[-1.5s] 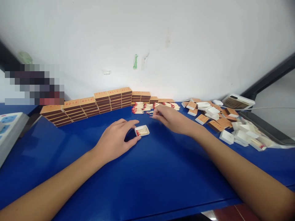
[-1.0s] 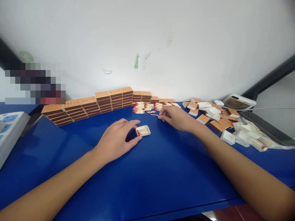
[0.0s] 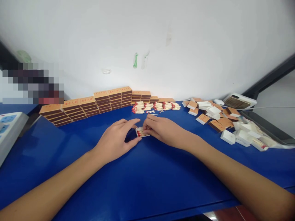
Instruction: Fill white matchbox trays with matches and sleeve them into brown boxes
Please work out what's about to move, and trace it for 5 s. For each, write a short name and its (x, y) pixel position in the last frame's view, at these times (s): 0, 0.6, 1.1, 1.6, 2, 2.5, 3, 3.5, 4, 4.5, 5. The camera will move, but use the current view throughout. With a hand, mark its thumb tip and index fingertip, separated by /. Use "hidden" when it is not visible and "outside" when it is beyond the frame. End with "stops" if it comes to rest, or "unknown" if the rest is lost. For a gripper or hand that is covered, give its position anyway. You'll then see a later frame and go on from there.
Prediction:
right hand: (145, 130)/(146, 132) (147, 130)/(146, 132) (156, 115)/(154, 115) (156, 112)/(154, 113) (156, 112)/(154, 114) (155, 114)/(154, 115) (155, 114)/(153, 115) (155, 114)/(154, 115) stops

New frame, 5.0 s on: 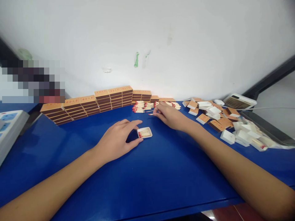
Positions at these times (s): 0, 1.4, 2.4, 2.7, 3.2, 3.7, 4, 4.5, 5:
red-tipped match: hidden (151, 114) (151, 114) (151, 113) (149, 114) (143, 128) hidden hidden hidden
left hand: (142, 138)/(143, 123) (139, 133)/(140, 117) (142, 140)/(144, 126) (142, 139)/(143, 124) (139, 135)/(140, 120) stops
right hand: (155, 113)/(156, 116) (157, 113)/(156, 114) (155, 113)/(156, 115) (154, 112)/(153, 111) (153, 113)/(153, 116) (148, 125)/(148, 128) (165, 109)/(164, 111) (164, 110)/(166, 112) (166, 110)/(168, 111)

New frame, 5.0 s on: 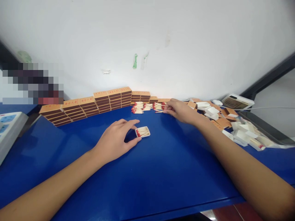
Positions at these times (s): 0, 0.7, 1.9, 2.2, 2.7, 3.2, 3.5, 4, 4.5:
red-tipped match: hidden hidden hidden (160, 112) (159, 111) (158, 111) (155, 112) (143, 130) hidden
right hand: (165, 111)/(167, 112) (161, 112)/(162, 114) (152, 120)/(153, 122) (163, 111)/(166, 114) (162, 111)/(163, 113) (161, 111)/(161, 113) (158, 113)/(160, 115) (146, 128)/(147, 129) (156, 111)/(157, 113)

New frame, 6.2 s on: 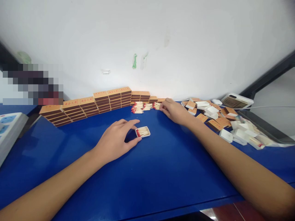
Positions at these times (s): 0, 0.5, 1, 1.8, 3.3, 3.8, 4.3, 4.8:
red-tipped match: (159, 109) (158, 110) (157, 112) (143, 127) hidden hidden hidden hidden
red-tipped match: hidden hidden hidden hidden (169, 111) (168, 111) (159, 114) (143, 129)
right hand: (163, 108)/(161, 110) (161, 109)/(161, 111) (159, 112)/(158, 111) (149, 123)/(148, 126) (172, 110)/(170, 112) (170, 110)/(167, 112) (159, 114)/(160, 116) (146, 127)/(146, 130)

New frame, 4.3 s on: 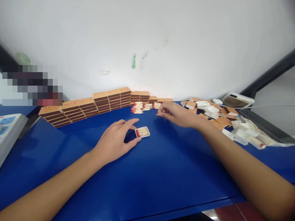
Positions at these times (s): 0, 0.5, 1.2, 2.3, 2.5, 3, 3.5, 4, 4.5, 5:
red-tipped match: (159, 114) (143, 129) (143, 131) hidden hidden hidden hidden hidden hidden hidden
red-tipped match: hidden (162, 114) (162, 114) (161, 113) (160, 113) (155, 114) (143, 133) hidden hidden hidden
right hand: (159, 114)/(160, 116) (146, 127)/(146, 130) (146, 131)/(145, 132) (162, 114)/(164, 117) (164, 115)/(166, 116) (158, 113)/(159, 115) (146, 133)/(147, 135) (164, 110)/(166, 111) (170, 109)/(170, 111) (170, 109)/(170, 110)

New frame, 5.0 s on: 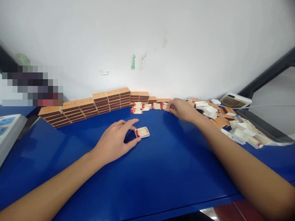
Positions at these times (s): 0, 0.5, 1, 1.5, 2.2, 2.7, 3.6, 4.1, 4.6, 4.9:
red-tipped match: (167, 110) (166, 111) (166, 111) (166, 112) (149, 120) (142, 130) hidden hidden hidden hidden
red-tipped match: hidden hidden hidden hidden hidden hidden hidden (158, 108) (155, 121) (155, 121)
right hand: (169, 109)/(169, 111) (169, 109)/(168, 110) (168, 110)/(168, 111) (168, 111)/(167, 112) (151, 119)/(153, 121) (143, 130)/(143, 131) (159, 107)/(159, 107) (159, 107)/(159, 108) (161, 122)/(162, 123) (157, 121)/(159, 122)

